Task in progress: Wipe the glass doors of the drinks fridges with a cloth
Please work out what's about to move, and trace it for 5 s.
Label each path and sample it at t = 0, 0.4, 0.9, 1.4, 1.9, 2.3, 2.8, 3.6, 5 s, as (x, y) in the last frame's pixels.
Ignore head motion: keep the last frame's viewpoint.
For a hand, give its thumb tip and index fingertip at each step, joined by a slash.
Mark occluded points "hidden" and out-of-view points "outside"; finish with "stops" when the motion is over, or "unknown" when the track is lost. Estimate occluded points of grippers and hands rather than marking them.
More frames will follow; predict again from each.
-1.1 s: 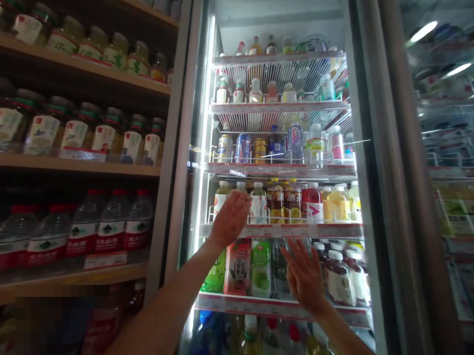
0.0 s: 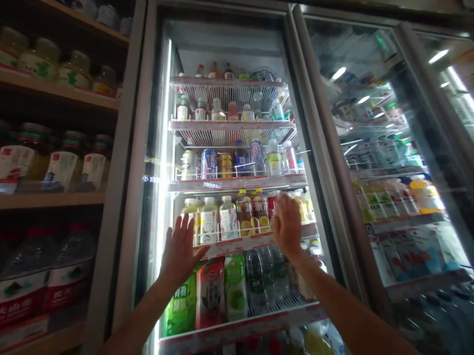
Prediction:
small pale wiping cloth: (283, 201) (303, 202) (265, 195) (231, 200) (217, 203) (311, 221) (291, 275) (225, 336) (322, 265)
left hand: (209, 247)/(193, 220) (210, 247)/(194, 219) (210, 247)/(194, 218) (210, 247)/(195, 218) (209, 246)/(195, 218) (209, 255)/(198, 228) (215, 291)/(209, 265) (196, 342)/(194, 310) outside/(217, 322)
right hand: (277, 220)/(278, 201) (293, 217)/(295, 199) (268, 209)/(265, 192) (247, 210)/(238, 195) (233, 208)/(218, 195) (309, 238)/(306, 222) (300, 277)/(291, 260) (242, 325)/(223, 313) (322, 297)/(321, 275)

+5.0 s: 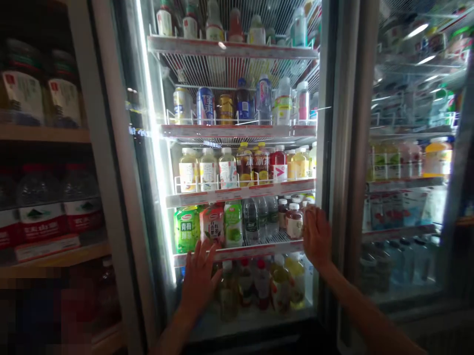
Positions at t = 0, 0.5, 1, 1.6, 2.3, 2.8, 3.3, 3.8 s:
small pale wiping cloth: (310, 213) (265, 229) (235, 220) (202, 193) (152, 150) (243, 104) (321, 104) (289, 93)
left hand: (218, 267)/(215, 247) (223, 254)/(220, 235) (197, 247)/(187, 228) (170, 249)/(160, 229) (143, 207)/(131, 187) (168, 161)/(153, 140) (185, 152)/(168, 128) (187, 146)/(166, 121)
right hand: (305, 235)/(307, 220) (276, 238)/(272, 223) (243, 226)/(231, 211) (207, 221)/(192, 206) (168, 169)/(147, 153) (246, 123)/(239, 106) (307, 113)/(310, 92) (277, 108)/(281, 83)

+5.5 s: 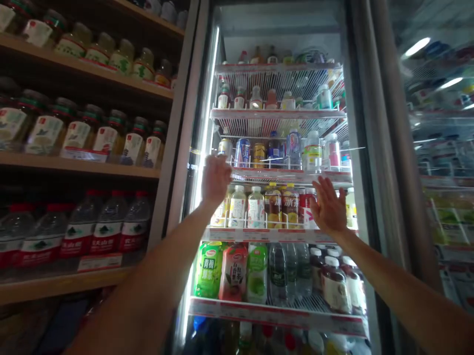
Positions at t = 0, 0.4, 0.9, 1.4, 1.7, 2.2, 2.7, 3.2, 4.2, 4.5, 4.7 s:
small pale wiping cloth: (220, 162) (238, 175) (208, 185) (191, 202) (210, 209) (197, 212) (262, 236) (332, 220) (306, 259) (280, 318) (251, 245)
left hand: (234, 172)/(237, 159) (243, 188)/(246, 176) (222, 197)/(225, 184) (206, 214)/(207, 199) (223, 227)/(226, 215) (208, 231)/(210, 216) (246, 248)/(261, 242) (328, 230)/(341, 219) (297, 281)/(314, 274) (270, 314)/(285, 312) (246, 276)/(257, 268)
right hand: (310, 198)/(311, 181) (309, 199)/(310, 183) (310, 199)/(310, 184) (309, 202)/(309, 187) (311, 209)/(311, 192) (310, 220)/(312, 201) (308, 250)/(306, 228) (372, 261)/(376, 237) (353, 306)/(346, 277) (323, 308)/(313, 280) (307, 304)/(297, 278)

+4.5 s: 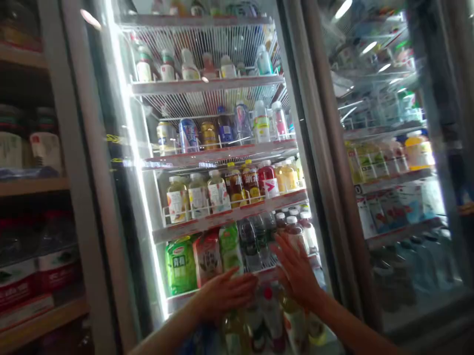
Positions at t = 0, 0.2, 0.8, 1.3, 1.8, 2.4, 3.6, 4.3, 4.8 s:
small pale wiping cloth: (249, 283) (213, 230) (193, 283) (136, 230) (172, 226) (164, 196) (254, 161) (314, 232) (292, 230)
left hand: (240, 284)/(253, 276) (212, 260)/(222, 249) (181, 298)/(195, 286) (151, 254)/(147, 235) (168, 244)/(171, 225) (174, 213)/(173, 193) (260, 183)/(263, 167) (312, 251)/(324, 239) (291, 263)/(300, 251)
right hand: (282, 261)/(271, 242) (269, 263)/(258, 246) (239, 275)/(224, 260) (233, 260)/(218, 244) (240, 258)/(229, 244) (245, 244)/(235, 228) (301, 219)/(296, 201) (331, 245)/(327, 223) (321, 272)/(315, 250)

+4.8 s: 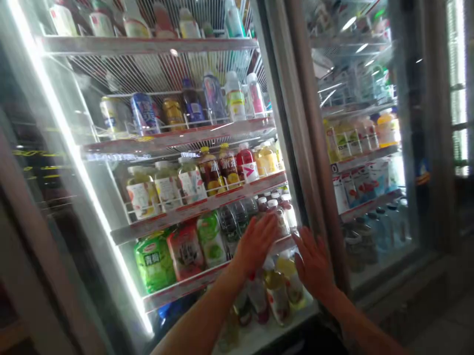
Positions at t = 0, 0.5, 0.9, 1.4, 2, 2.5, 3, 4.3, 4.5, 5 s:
small pale wiping cloth: (271, 219) (225, 261) (184, 255) (130, 265) (98, 258) (151, 216) (169, 183) (237, 204) (280, 195) (284, 207)
left hand: (270, 252)/(279, 239) (217, 269)/(231, 258) (178, 276)/(194, 263) (127, 294)/(137, 276) (109, 271)/(104, 249) (166, 228)/(153, 207) (143, 241)/(105, 217) (196, 246)/(171, 224) (199, 252)/(176, 230) (200, 264)/(180, 244)
right hand: (299, 257)/(293, 237) (260, 268)/(249, 249) (233, 271)/(217, 254) (220, 279)/(203, 264) (199, 283)/(180, 269) (172, 261)/(147, 244) (175, 211)/(165, 200) (242, 224)/(234, 212) (271, 217)/(269, 203) (273, 231)/(270, 216)

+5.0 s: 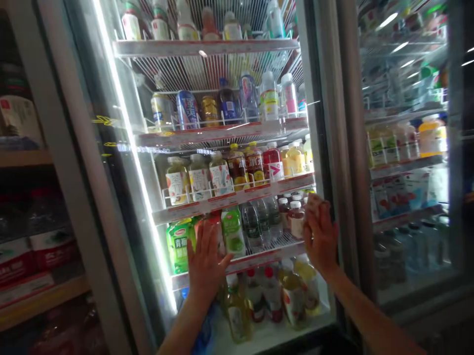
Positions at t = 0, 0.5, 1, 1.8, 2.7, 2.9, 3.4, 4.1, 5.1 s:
small pale wiping cloth: (315, 205) (318, 227) (312, 241) (264, 240) (139, 264) (138, 239) (134, 217) (226, 171) (306, 132)
left hand: (229, 249)/(215, 227) (231, 268)/(223, 247) (232, 273)/(223, 251) (192, 294)/(173, 275) (122, 322)/(99, 298) (126, 295)/(90, 272) (132, 253)/(99, 228) (162, 221)/(135, 197) (160, 199)/(130, 172)
right hand: (300, 227)/(298, 212) (307, 250)/(307, 233) (305, 265)/(308, 247) (262, 270)/(255, 252) (150, 288)/(125, 275) (160, 262)/(131, 252) (154, 227)/(123, 220) (233, 193)/(224, 180) (289, 152)/(288, 139)

